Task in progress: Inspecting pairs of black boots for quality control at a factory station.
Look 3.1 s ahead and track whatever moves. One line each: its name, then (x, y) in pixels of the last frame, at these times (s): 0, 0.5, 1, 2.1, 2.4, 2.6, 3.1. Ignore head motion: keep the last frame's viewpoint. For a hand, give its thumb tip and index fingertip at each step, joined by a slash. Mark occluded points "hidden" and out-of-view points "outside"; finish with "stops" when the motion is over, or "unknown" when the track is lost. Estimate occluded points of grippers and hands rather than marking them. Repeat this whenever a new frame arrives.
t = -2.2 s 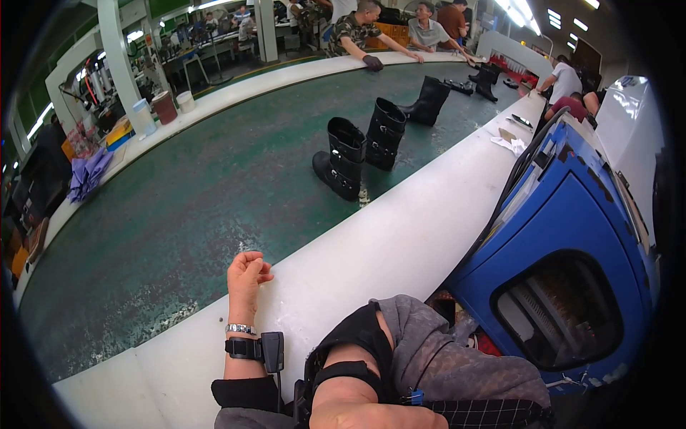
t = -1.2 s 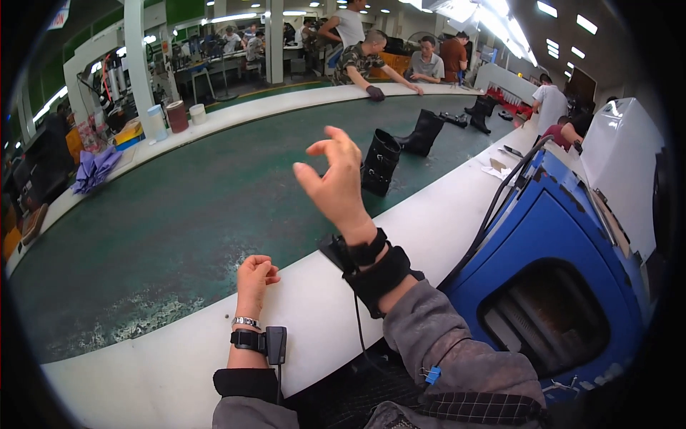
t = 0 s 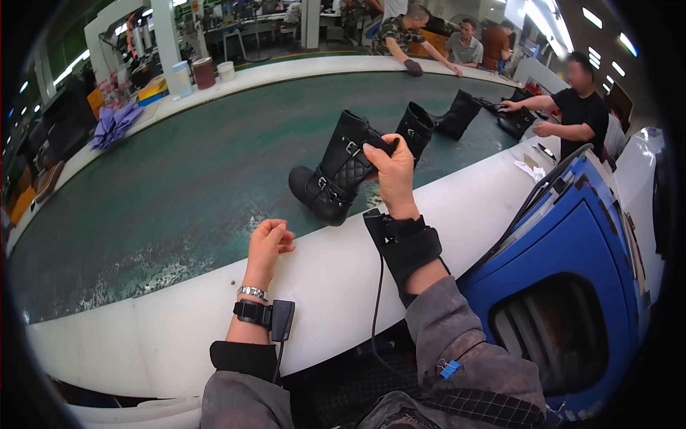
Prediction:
black quilted boot with buckles: (338, 172) (303, 236) (306, 254) (310, 253) (279, 267) (283, 264) (279, 269)
left hand: (282, 221)/(286, 221) (262, 210)/(267, 205) (273, 214)/(278, 214) (284, 228)/(280, 227) (278, 232)/(269, 218) (286, 231)/(283, 218) (288, 228)/(289, 220)
right hand: (369, 143)/(379, 139) (387, 180)/(345, 149) (334, 205)/(309, 203) (309, 234)/(299, 220) (316, 228)/(308, 214) (387, 154)/(418, 131) (402, 152)/(423, 129)

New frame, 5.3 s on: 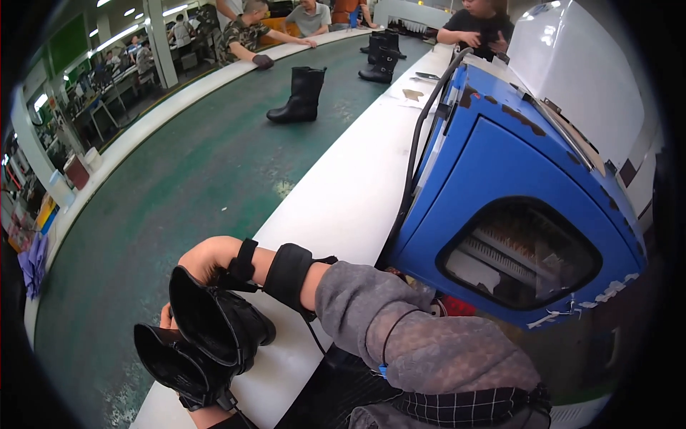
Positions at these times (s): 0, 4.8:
black quilted boot with buckles: (180, 363) (193, 355)
left hand: (192, 298)/(203, 289) (171, 289)/(176, 286)
right hand: (193, 303)/(192, 296) (205, 270)/(209, 270)

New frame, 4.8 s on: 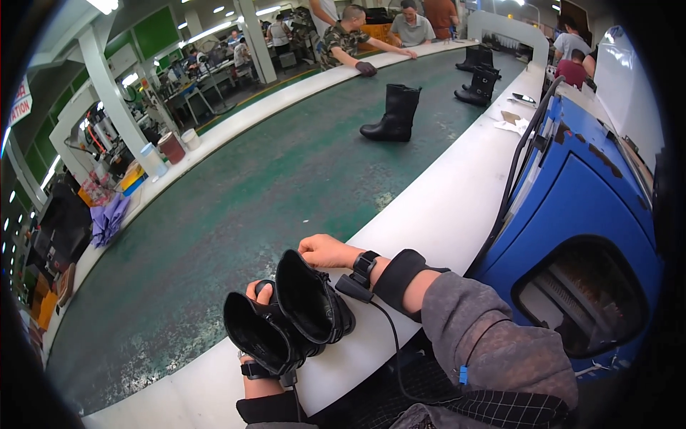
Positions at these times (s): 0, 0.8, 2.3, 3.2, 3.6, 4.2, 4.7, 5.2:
black quilted boot with buckles: (263, 332) hidden (261, 334) (259, 337) (258, 355) (259, 362) (302, 306) (275, 321)
black quilted boot with buckles: (313, 299) (313, 299) (313, 299) (313, 299) (324, 287) (327, 287) (336, 277) (310, 306)
right hand: (297, 259)/(299, 260) (300, 260)/(302, 260) (300, 259)/(303, 260) (299, 262)/(301, 262) (302, 254)/(303, 257) (301, 259)/(303, 258) (339, 279)/(328, 268) (329, 290)/(315, 286)

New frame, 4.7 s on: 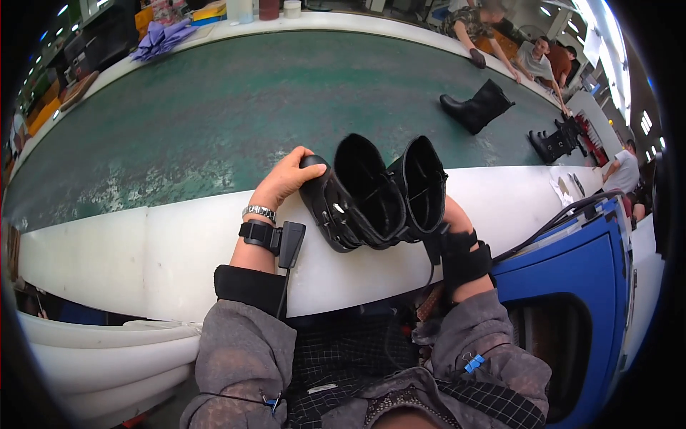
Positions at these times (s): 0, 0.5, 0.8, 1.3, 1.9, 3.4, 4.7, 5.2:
black quilted boot with buckles: (352, 198) (330, 193) (254, 199) (204, 234) stops
black quilted boot with buckles: (418, 188) (389, 198) (315, 208) (266, 224) (266, 224) (266, 224) (271, 214) (306, 235)
black quilted boot with zipper: (478, 107) (478, 107) (478, 107) (478, 107) (478, 107) (420, 129) (439, 237) (445, 238)
left hand: (321, 168)/(315, 158) (309, 171)/(316, 161) (252, 191)/(266, 183) (204, 282)/(194, 257) (395, 202)/(398, 199) (387, 186)/(378, 177) (307, 244)/(260, 211) (319, 247)/(301, 225)
right hand: (398, 195)/(389, 181) (388, 199)/(368, 189) (340, 205)/(335, 190) (308, 226)/(302, 207) (456, 127)/(453, 129) (451, 121)/(429, 120) (448, 241)/(436, 224) (448, 245)/(436, 233)

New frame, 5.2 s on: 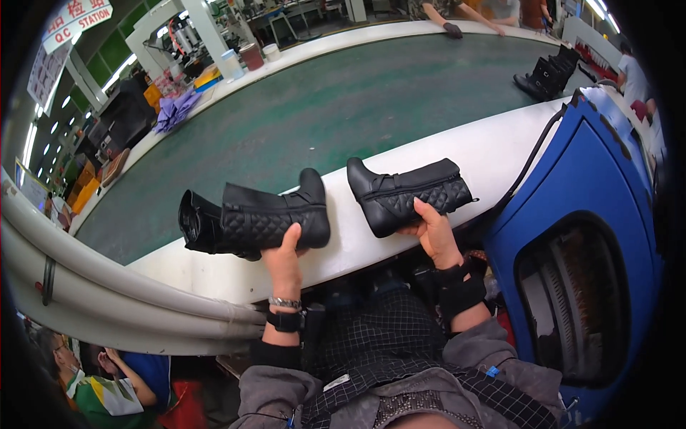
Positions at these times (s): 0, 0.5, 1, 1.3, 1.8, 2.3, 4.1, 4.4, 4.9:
black quilted boot with buckles: (200, 225) (200, 225) (200, 225) (200, 225) (200, 225) (200, 225) (270, 214) (277, 212) (340, 223)
black quilted boot with buckles: (279, 217) (320, 230) (316, 229) (316, 231) (290, 220) (255, 214) stops
black quilted boot with zipper: (407, 195) (419, 210) (415, 208) (413, 208) (411, 210) (409, 210) (375, 206) (403, 212) (454, 217)
left hand: (296, 226)/(285, 214) (326, 250)/(323, 239) (328, 251)/(325, 238) (331, 252)/(326, 238) (320, 239)/(305, 226) (259, 267)/(235, 261) (271, 237)/(288, 213) (290, 235)/(291, 213) (357, 233)/(351, 219)
right hand: (417, 202)/(405, 194) (428, 230)/(414, 223) (427, 230)/(412, 225) (427, 231)/(412, 226) (429, 228)/(415, 222) (433, 225)/(417, 220) (339, 231)/(339, 221) (397, 220)/(387, 214) (458, 234)/(445, 228)

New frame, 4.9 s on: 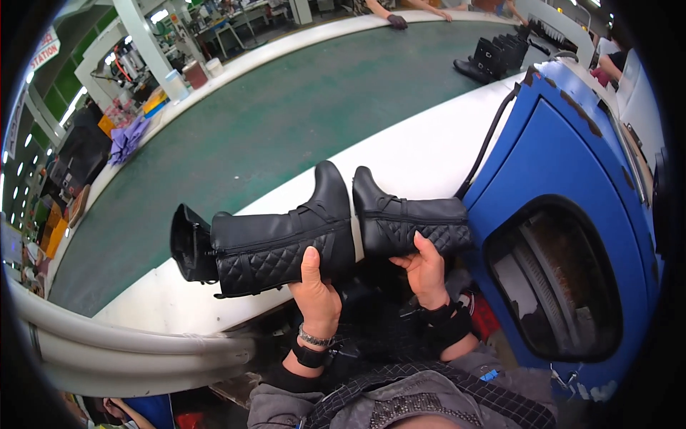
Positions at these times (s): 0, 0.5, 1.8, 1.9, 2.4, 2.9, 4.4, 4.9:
black quilted boot with buckles: (289, 242) (310, 245) (309, 243) (309, 244) (309, 245) (306, 245) (312, 220) (312, 220)
black quilted boot with zipper: (407, 220) (406, 225) (406, 225) (406, 225) (407, 225) (409, 221) (378, 174) (386, 173)
left hand: (308, 250)/(302, 234) (320, 258)/(322, 245) (327, 258)/(321, 245) (327, 258)/(321, 245) (331, 257)/(322, 243) (327, 253)/(321, 242) (326, 275)/(307, 255) (253, 268)/(214, 268)
right hand: (418, 233)/(403, 228) (422, 243)/(404, 240) (419, 244)/(400, 241) (419, 244)/(400, 241) (418, 244)/(399, 241) (417, 238)/(401, 237) (366, 208)/(367, 197) (359, 279)/(386, 238)

